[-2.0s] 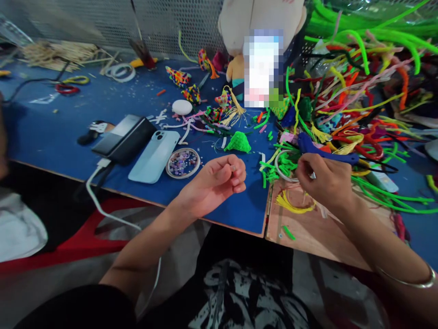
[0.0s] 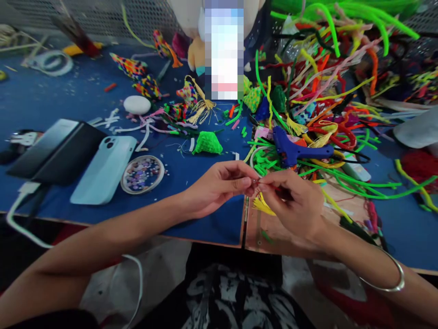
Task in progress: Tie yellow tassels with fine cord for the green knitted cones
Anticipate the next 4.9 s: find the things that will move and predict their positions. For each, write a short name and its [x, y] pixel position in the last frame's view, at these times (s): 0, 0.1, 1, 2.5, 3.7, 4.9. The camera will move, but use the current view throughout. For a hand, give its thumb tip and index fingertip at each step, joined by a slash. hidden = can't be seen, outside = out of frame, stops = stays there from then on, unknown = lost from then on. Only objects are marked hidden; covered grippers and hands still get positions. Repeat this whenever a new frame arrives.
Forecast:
yellow tassel: [263, 205] [263, 204] [256, 200] [254, 200] [253, 199] [257, 202]
left hand: [257, 181]/[257, 180] [258, 182]/[257, 181] [259, 187]/[256, 182] [259, 191]/[254, 184] [259, 188]/[252, 181] [257, 187]/[250, 178]

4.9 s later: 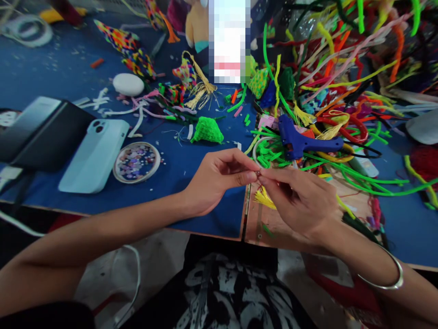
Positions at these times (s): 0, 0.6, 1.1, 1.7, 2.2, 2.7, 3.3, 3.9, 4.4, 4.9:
left hand: [263, 180]/[255, 170] [261, 176]/[253, 168] [259, 178]/[258, 170] [259, 178]/[259, 175] [249, 177]/[256, 170] [253, 178]/[256, 179] [255, 181]/[258, 174] [252, 180]/[256, 168] [255, 181]/[257, 170] [255, 181]/[257, 169]
right hand: [262, 175]/[258, 177] [262, 175]/[264, 172] [265, 175]/[262, 179] [261, 177]/[258, 181] [259, 177]/[261, 173] [259, 177]/[258, 180] [263, 180]/[261, 185] [261, 179]/[262, 179] [265, 179]/[262, 185] [266, 176]/[261, 186]

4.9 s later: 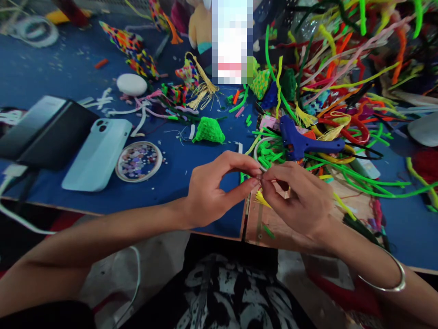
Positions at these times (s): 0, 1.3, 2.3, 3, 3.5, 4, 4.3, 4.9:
yellow tassel: [261, 197] [260, 197] [264, 199] [264, 199] [275, 206] [277, 191] stops
thin red cord: [261, 177] [261, 178] [259, 177] [256, 177] [249, 158] [234, 157] [236, 157] [256, 160]
left hand: [256, 181]/[258, 169] [257, 183]/[259, 168] [257, 182]/[258, 168] [255, 173]/[256, 180] [244, 145]/[231, 150] [207, 87]/[198, 108] [215, 89]/[213, 108] [250, 154]/[253, 156]
right hand: [267, 177]/[262, 186] [267, 179]/[266, 187] [263, 179]/[260, 185] [258, 180]/[255, 181] [258, 176]/[263, 176] [275, 173]/[272, 184] [279, 168]/[264, 181] [272, 161]/[261, 168]

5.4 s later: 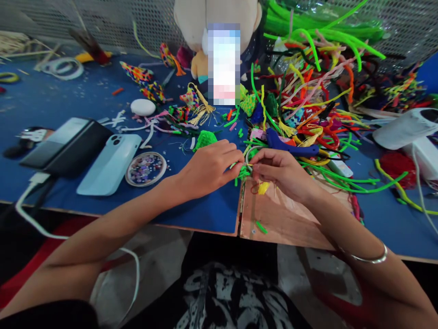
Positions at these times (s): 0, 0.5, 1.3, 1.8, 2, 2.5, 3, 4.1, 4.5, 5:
yellow tassel: [263, 186] [262, 185] [261, 174] [268, 171] [268, 173] [268, 175] [262, 176] [250, 172] [256, 178] [260, 179]
thin red cord: [246, 164] [247, 167] [242, 169] [219, 158] [219, 157] [212, 146] [207, 140] [230, 160] [232, 160] [242, 160]
left hand: [242, 161]/[240, 165] [241, 167]/[240, 171] [244, 170]/[246, 174] [232, 153]/[232, 161] [232, 152]/[232, 160] [226, 140]/[231, 139] [202, 110]/[214, 104] [215, 133]/[232, 129] [223, 137]/[234, 133] [244, 161]/[241, 171]
right hand: [251, 168]/[252, 166] [251, 168]/[250, 172] [248, 173]/[244, 175] [258, 165]/[258, 170] [259, 166]/[258, 168] [254, 164]/[259, 158] [256, 164]/[253, 156] [236, 163]/[234, 166] [241, 160]/[239, 164] [246, 159]/[245, 166]

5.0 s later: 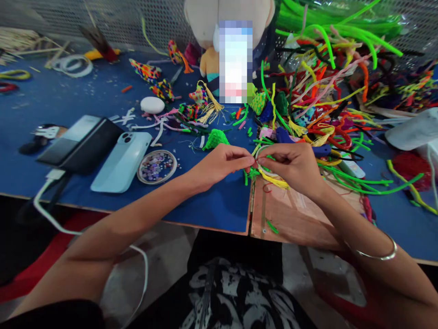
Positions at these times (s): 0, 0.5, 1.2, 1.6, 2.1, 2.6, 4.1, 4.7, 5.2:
yellow tassel: [273, 179] [274, 179] [266, 166] [267, 169] [264, 174] [263, 173] [267, 169] stops
left hand: [257, 160]/[253, 171] [250, 158]/[248, 165] [252, 162]/[246, 171] [251, 161]/[246, 170] [251, 160]/[253, 165] [251, 162]/[251, 165] stops
right hand: [260, 159]/[259, 166] [260, 162]/[264, 164] [256, 164]/[252, 167] [256, 164]/[251, 167] [261, 160]/[257, 161] [261, 161]/[256, 162] [256, 168]/[254, 171] [261, 164]/[257, 168] [260, 165]/[257, 167]

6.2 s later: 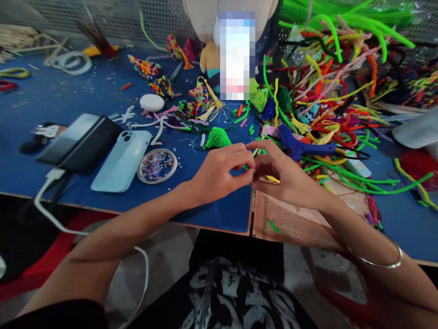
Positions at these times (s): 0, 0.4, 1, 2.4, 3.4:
yellow tassel: [272, 178] [278, 177] [270, 179] [282, 181] [277, 187]
thin red cord: [255, 164] [254, 164] [254, 164] [261, 170] [275, 132]
left hand: [249, 168]/[249, 174] [246, 165]/[249, 171] [249, 162]/[249, 170] [153, 144]/[153, 149] [201, 149]/[203, 148]
right hand: [254, 183]/[244, 154] [259, 167]/[255, 168] [255, 166]/[257, 169] [267, 166]/[262, 179] [279, 132]/[287, 137]

